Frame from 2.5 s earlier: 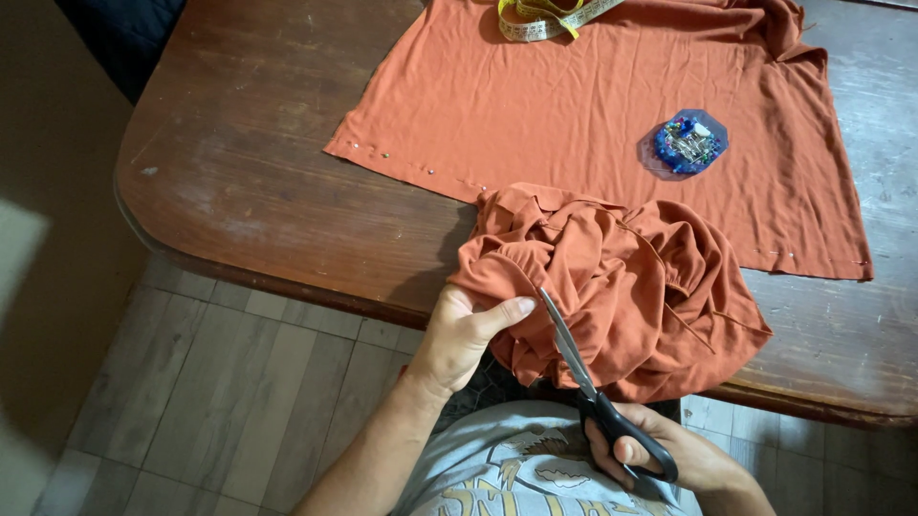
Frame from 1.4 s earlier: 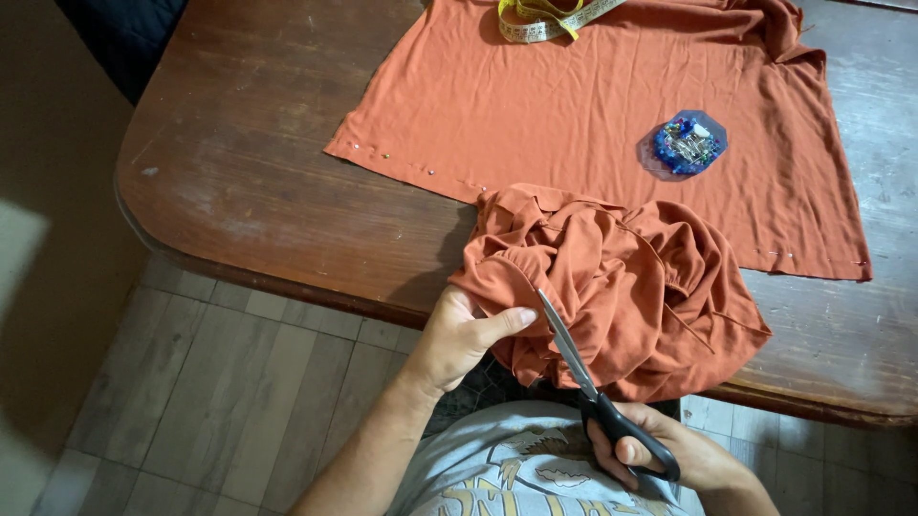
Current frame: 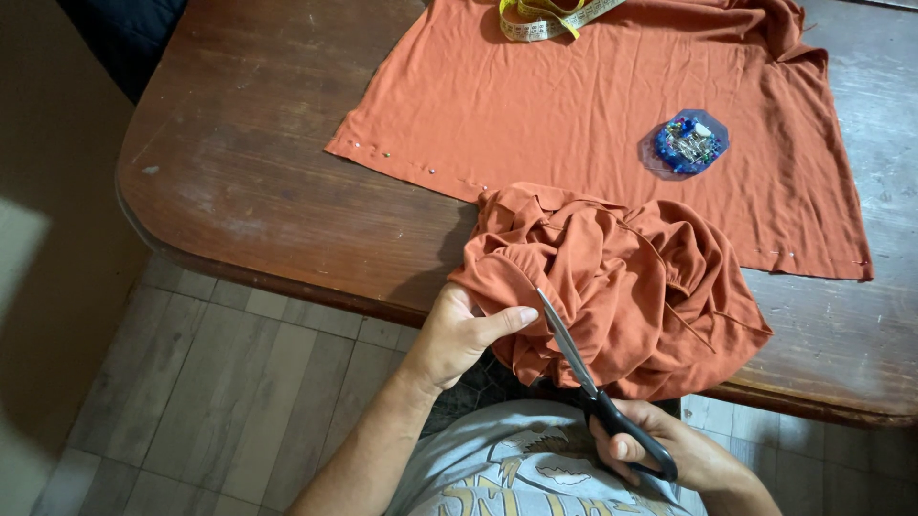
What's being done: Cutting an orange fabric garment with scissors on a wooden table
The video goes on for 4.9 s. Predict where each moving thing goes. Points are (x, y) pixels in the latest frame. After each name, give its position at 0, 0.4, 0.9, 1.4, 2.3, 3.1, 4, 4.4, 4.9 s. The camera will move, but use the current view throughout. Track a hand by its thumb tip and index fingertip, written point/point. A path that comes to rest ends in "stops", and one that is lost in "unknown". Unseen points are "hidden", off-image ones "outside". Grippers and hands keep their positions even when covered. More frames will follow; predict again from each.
right hand: (612, 443)/(618, 454) (622, 452)/(616, 457) (616, 444)/(618, 458) (614, 448)/(606, 454) (608, 445)/(617, 459) (606, 444)/(617, 455) (602, 445)/(610, 452) (589, 439)/(609, 445) (597, 435)/(604, 448)

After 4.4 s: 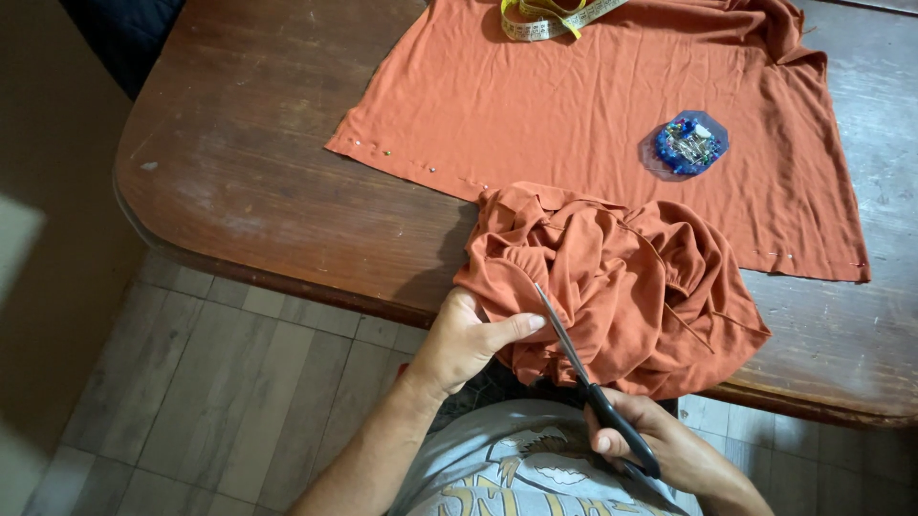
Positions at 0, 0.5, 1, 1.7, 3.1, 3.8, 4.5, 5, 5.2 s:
black-handled scissors: (588, 387) (590, 388) (593, 391) (593, 392) (589, 390) (587, 388) (591, 402) (599, 424) (603, 428)
left hand: (541, 321)/(544, 311) (545, 323)/(549, 308) (541, 322)/(544, 296) (535, 305)/(534, 292) (536, 315)/(538, 300) (538, 317)/(535, 307) (520, 307)/(510, 299) (469, 292)/(483, 275) (508, 283)/(527, 271)
right hand: (589, 438)/(609, 444) (597, 434)/(604, 448) (605, 435)/(611, 455) (603, 438)/(608, 453) (605, 440)/(607, 453) (599, 435)/(601, 446) (606, 453)/(618, 460) (623, 480)/(634, 476) (626, 486)/(642, 479)

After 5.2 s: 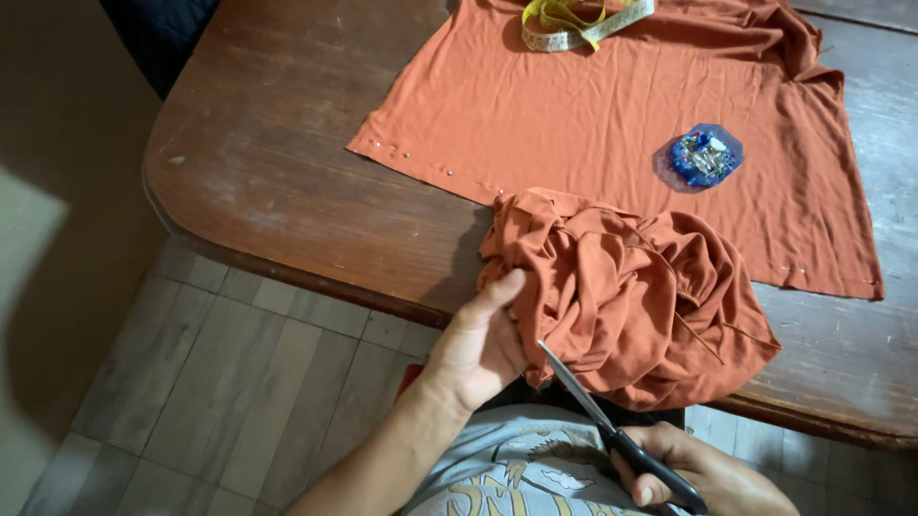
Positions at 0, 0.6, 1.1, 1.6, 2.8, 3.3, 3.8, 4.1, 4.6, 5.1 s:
black-handled scissors: (610, 431) (641, 408) (636, 408) (648, 420) (630, 407) (618, 393) (618, 394) (622, 394) (617, 399) (612, 386)
left hand: (521, 284)/(540, 274) (565, 262)/(581, 258) (555, 271)/(570, 266) (588, 279)/(589, 271) (584, 304)/(578, 291) (582, 309)/(577, 281) (582, 309)/(574, 282) (577, 309)/(577, 278) (568, 292)/(560, 282) (570, 304)/(569, 283)
right hand: (632, 489)/(647, 485) (647, 463)/(659, 473) (644, 460)/(653, 475) (668, 474)/(670, 489) (652, 457)/(644, 470) (634, 440)/(625, 463) (634, 436)/(630, 467) (639, 436)/(636, 467) (633, 447)/(625, 461) (628, 436)/(621, 452)

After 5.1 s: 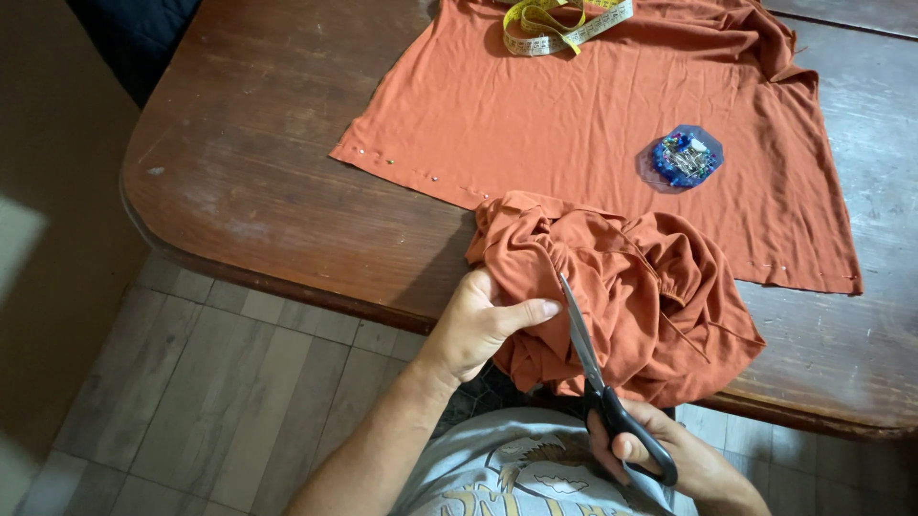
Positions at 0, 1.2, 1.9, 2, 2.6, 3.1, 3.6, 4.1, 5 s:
black-handled scissors: (601, 390) (605, 387) (601, 387) (601, 388) (601, 387) (599, 391) (598, 387) (599, 390) (710, 271)
bunched orange gathered fabric piece: (617, 298) (616, 298) (618, 298) (618, 299) (617, 299) (617, 299) (615, 300) (617, 299) (586, 300)
left hand: (557, 308)/(556, 287) (560, 322)/(561, 290) (555, 291)/(561, 276) (553, 292)/(559, 276) (547, 298)/(559, 263) (544, 305)/(555, 275) (546, 312)/(560, 282) (548, 317)/(561, 291) (491, 251)/(493, 238)
right hand: (618, 440)/(612, 455) (625, 439)/(607, 453) (625, 435)/(612, 459) (623, 436)/(606, 459) (620, 437)/(613, 453) (620, 441)/(604, 456) (617, 436)/(606, 451) (622, 439)/(608, 455) (665, 338)/(669, 320)

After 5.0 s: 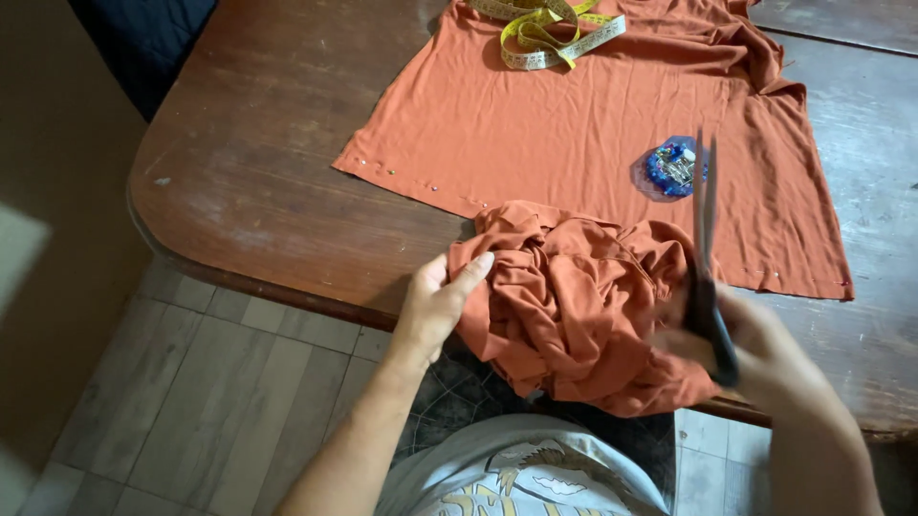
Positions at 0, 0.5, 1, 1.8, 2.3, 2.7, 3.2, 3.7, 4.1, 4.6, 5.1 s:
black-handled scissors: (703, 277) (553, 207) (880, 231) (661, 327) (733, 282) (657, 286) outside (776, 280) (707, 371) (714, 303) (622, 343)
bunched orange gathered fabric piece: (582, 305) (595, 311) (600, 306) (629, 319) (587, 313) (602, 325) (578, 281) (529, 325) (528, 324) (533, 321) (487, 314)
left hand: (490, 257)/(491, 245) (492, 228)/(496, 231) (460, 239)/(468, 242) (603, 296)/(569, 284) (481, 196)/(504, 216) (534, 296)/(543, 285) (383, 166)/(443, 143) (514, 326)/(498, 295) (476, 305)/(472, 286) (510, 301)/(500, 308) (422, 317)/(400, 341)
right hand: (660, 342)/(665, 324) (523, 278)/(549, 252) (753, 279)/(825, 271) (610, 381)/(638, 358) (659, 347)/(671, 331) (590, 352)/(615, 326) (823, 285)/(868, 273) (697, 323)/(717, 317) (665, 431)/(673, 416) (647, 356)/(684, 322) (590, 381)/(614, 361)

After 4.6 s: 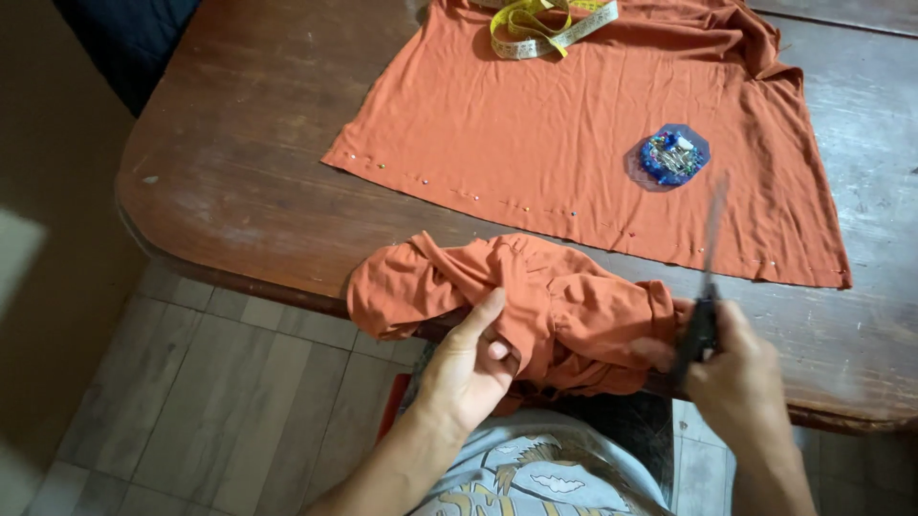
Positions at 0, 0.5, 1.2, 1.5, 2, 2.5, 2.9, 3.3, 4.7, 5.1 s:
black-handled scissors: (707, 294) (614, 336) (507, 389) (686, 190) (747, 249) (634, 193) (697, 181) (855, 148) (643, 380) (614, 404)
bunched orange gathered fabric piece: (524, 315) (477, 309) (445, 376) (522, 183) (535, 218) (522, 229) (522, 229) (540, 227) (526, 225) (530, 226)
left hand: (500, 296)/(490, 303) (409, 314)/(387, 338) (446, 370)/(452, 369) (493, 90)/(513, 120) (486, 183)/(437, 186) (504, 288)/(506, 279) (526, 273)/(525, 258) (546, 282)/(568, 278) (530, 276)/(526, 250) (519, 272)/(515, 245)
right hand: (640, 349)/(677, 314) (583, 375)/(607, 354) (483, 441)/(488, 410) (552, 287)/(569, 253) (686, 329)/(692, 278) (606, 241)/(629, 199) (642, 229)/(664, 211) (731, 222)/(780, 200) (651, 445)/(635, 442) (637, 449)/(629, 464)

